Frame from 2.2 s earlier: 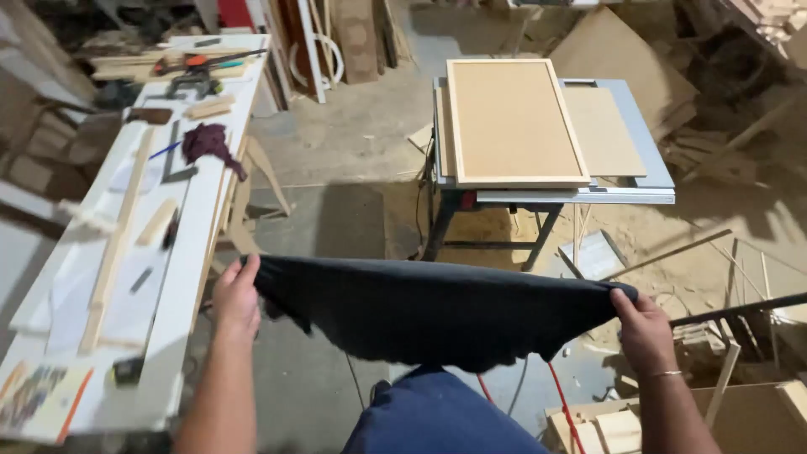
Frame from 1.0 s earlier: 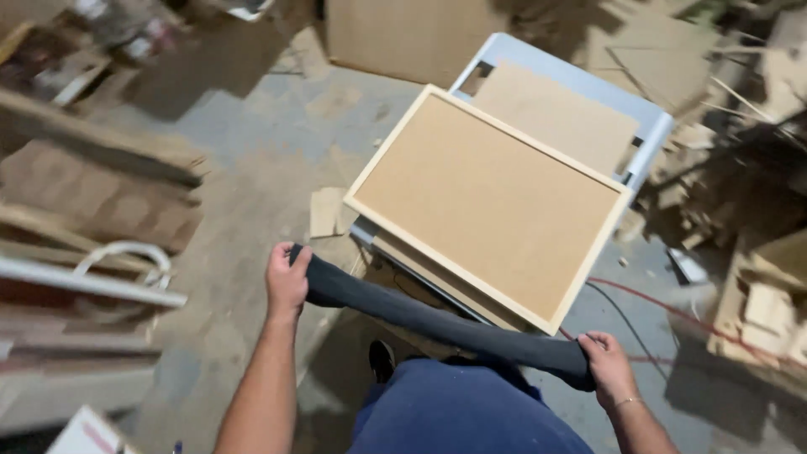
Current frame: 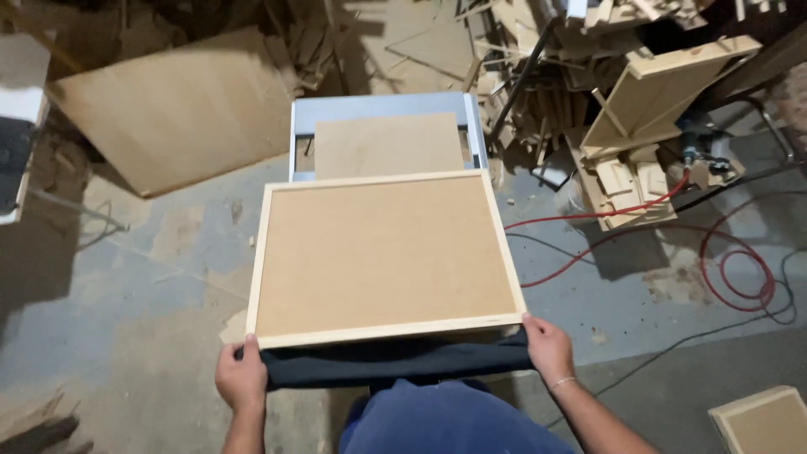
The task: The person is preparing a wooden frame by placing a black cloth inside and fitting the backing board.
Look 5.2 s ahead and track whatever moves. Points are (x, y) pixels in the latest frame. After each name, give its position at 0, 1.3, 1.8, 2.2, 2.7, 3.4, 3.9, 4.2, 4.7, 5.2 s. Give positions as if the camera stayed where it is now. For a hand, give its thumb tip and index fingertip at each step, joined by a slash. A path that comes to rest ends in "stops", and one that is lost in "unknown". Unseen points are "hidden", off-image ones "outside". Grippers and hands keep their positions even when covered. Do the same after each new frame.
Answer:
black cloth (T-shirt): (393, 363) (354, 294) (352, 283) (392, 286) (400, 287) (392, 278) (375, 277) (374, 282) (396, 288) (396, 288)
hinged wooden frame with backing board: (385, 259) (374, 214) (372, 200) (370, 184) (367, 178) (375, 179) (373, 181) (374, 182) (385, 182) (394, 185)
left hand: (249, 337)/(250, 349) (161, 244)/(193, 237) (162, 237)/(192, 233) (329, 223)/(324, 230) (429, 213)/(424, 192) (311, 296)/(286, 293) (313, 319)/(288, 322) (312, 325)/(299, 335) (352, 346)/(341, 356) (438, 344)/(448, 355)
right hand: (526, 316)/(525, 323) (434, 246)/(444, 243) (409, 205)/(408, 180) (399, 142)/(400, 115) (403, 113)/(397, 79) (408, 116)/(404, 65) (435, 95)/(438, 67) (506, 56)/(502, 26) (522, 5)/outside (515, 10)/(507, 2)

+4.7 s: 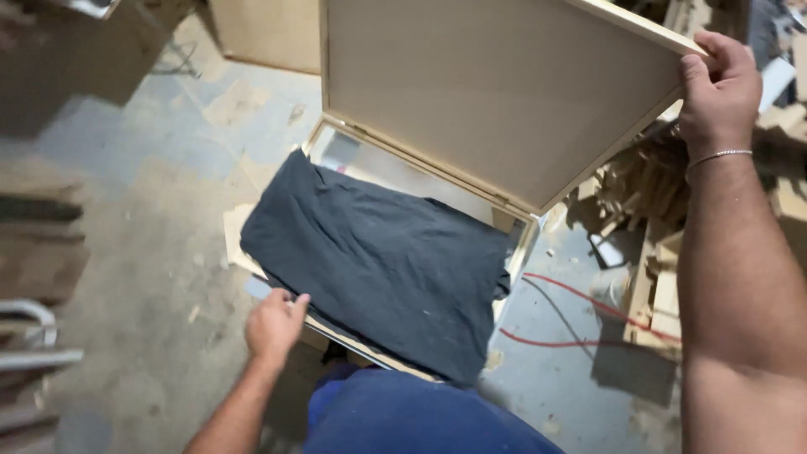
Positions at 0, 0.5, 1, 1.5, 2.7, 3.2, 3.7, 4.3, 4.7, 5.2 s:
black cloth (T-shirt): (376, 267) (376, 267) (376, 267) (376, 267) (380, 286) (375, 298) (375, 308) (399, 289) (398, 282) (397, 279)
hinged wooden frame with backing board: (429, 164) (428, 168) (421, 173) (417, 188) (416, 198) (421, 185) stops
left hand: (304, 299)/(289, 302) (384, 347)/(387, 363) (371, 349)/(366, 370) (380, 363)/(387, 376) (401, 381)/(380, 396) (443, 386)/(442, 391) (398, 399)/(393, 408) (447, 419)/(446, 405) (373, 372)/(363, 369) (270, 262)/(239, 255)
right hand: (691, 53)/(699, 36) (679, 55)/(676, 40) (682, 82)/(673, 71) (634, 97)/(628, 96) (548, 160)/(549, 149) (474, 264)/(472, 261) (492, 264)/(463, 250) (555, 251)/(544, 216) (453, 239)/(444, 223) (366, 202)/(361, 185)

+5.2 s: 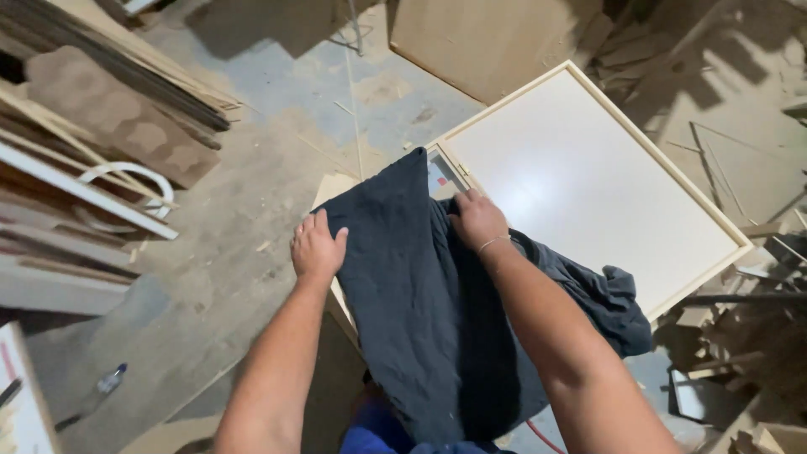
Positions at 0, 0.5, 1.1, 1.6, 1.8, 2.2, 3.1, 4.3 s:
black cloth (T-shirt): (448, 303) (445, 279) (432, 291) (452, 262) (456, 262) (440, 282) (460, 271) (450, 309)
left hand: (345, 232)/(324, 213) (294, 220)/(292, 218) (360, 287)/(355, 253) (365, 289)/(359, 254) (365, 289)/(359, 253) (366, 288)/(360, 251) (365, 282)/(355, 245) (362, 291)/(351, 250)
right hand: (453, 218)/(456, 200) (563, 205)/(569, 204) (405, 166)/(426, 142) (352, 203)/(347, 193) (367, 191)/(369, 173) (393, 221)/(403, 198) (366, 214)/(375, 187) (470, 248)/(488, 227)

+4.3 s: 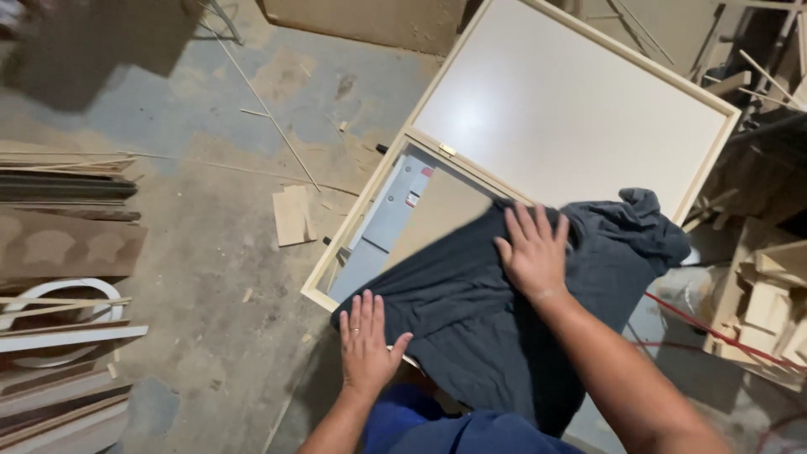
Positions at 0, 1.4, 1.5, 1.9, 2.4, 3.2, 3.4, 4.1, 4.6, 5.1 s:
black cloth (T-shirt): (504, 309) (527, 333) (530, 340) (509, 329) (536, 337) (535, 332) (535, 332) (539, 330) (541, 330) (532, 325)
left hand: (411, 333)/(378, 297) (464, 375)/(439, 329) (476, 391)/(463, 346) (405, 360)/(407, 319) (393, 321)/(353, 302) (327, 273)/(329, 274) (328, 282)/(328, 289) (311, 278)/(318, 274) (315, 279)/(322, 276) (322, 287)/(317, 286)
right hand: (497, 239)/(507, 211) (534, 264)/(547, 240) (527, 290)/(542, 261) (459, 243)/(458, 217) (501, 366)/(501, 326) (509, 365)/(505, 328) (508, 363)/(506, 329) (508, 362)/(507, 329) (508, 362)/(508, 327) (510, 303)/(505, 274)

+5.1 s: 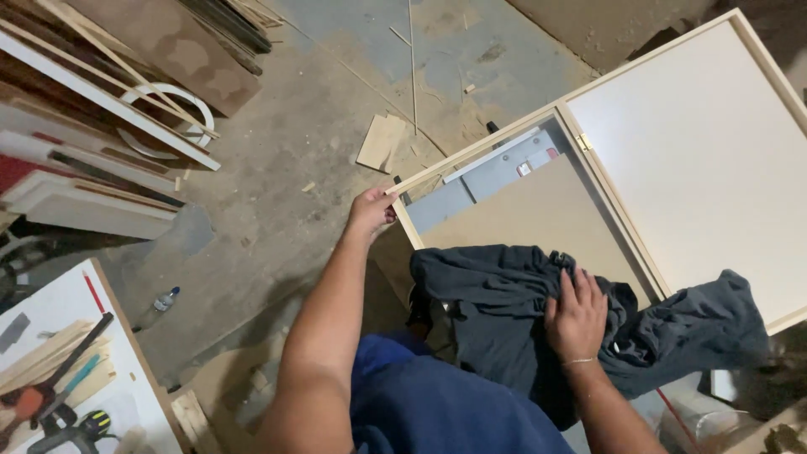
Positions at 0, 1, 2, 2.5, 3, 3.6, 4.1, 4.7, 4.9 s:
black cloth (T-shirt): (561, 328) (564, 318) (569, 315) (566, 322) (569, 322) (561, 310) (546, 248) (578, 307) (574, 315)
hinged wooden frame with backing board: (615, 208) (612, 202) (615, 203) (619, 206) (618, 207) (622, 206) (628, 211) (624, 218) (629, 228)
left hand: (396, 195)/(391, 194) (405, 191)/(405, 185) (415, 186)/(411, 190) (452, 167)/(443, 173) (468, 157)/(451, 170) (467, 157)/(451, 167) (417, 221)/(384, 192) (424, 261)/(415, 267) (453, 305)/(426, 293)
right hand: (552, 300)/(564, 272) (555, 285)/(565, 256) (554, 284)/(566, 256) (551, 287)/(565, 259) (551, 287)/(565, 258) (557, 271)/(569, 240) (523, 160)/(536, 129) (472, 333)/(464, 304) (512, 310)/(504, 283)

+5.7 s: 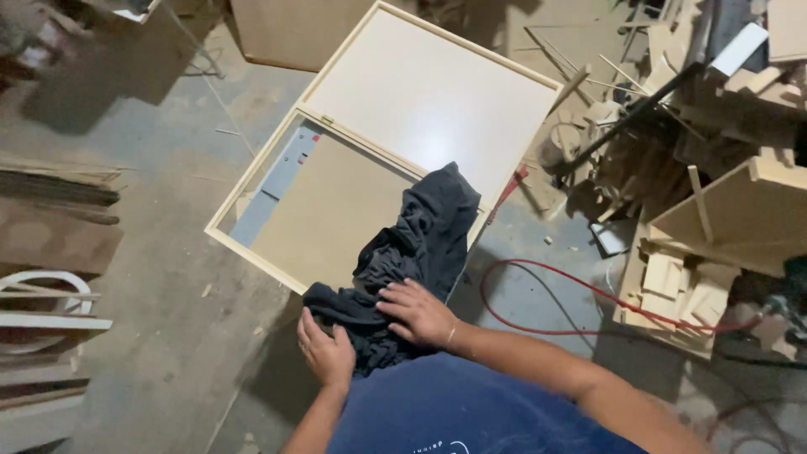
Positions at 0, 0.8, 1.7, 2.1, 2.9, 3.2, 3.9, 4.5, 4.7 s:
black cloth (T-shirt): (403, 271) (366, 274) (371, 246) (367, 242) (360, 235) (356, 229) (344, 233) (331, 235) (324, 235)
left hand: (335, 329)/(305, 310) (329, 268)/(315, 247) (281, 262)/(271, 261) (199, 182)/(195, 182) (363, 206)/(356, 172) (382, 180)/(377, 171) (365, 357)/(387, 328) (359, 345)/(379, 332) (355, 336)/(376, 328)
right hand: (389, 326)/(377, 305) (379, 355)/(375, 326) (460, 198)/(475, 171) (418, 331)/(425, 348) (400, 348)/(404, 356) (355, 360)/(370, 339) (426, 318)/(425, 316) (432, 325)/(426, 325) (436, 325)/(430, 327)

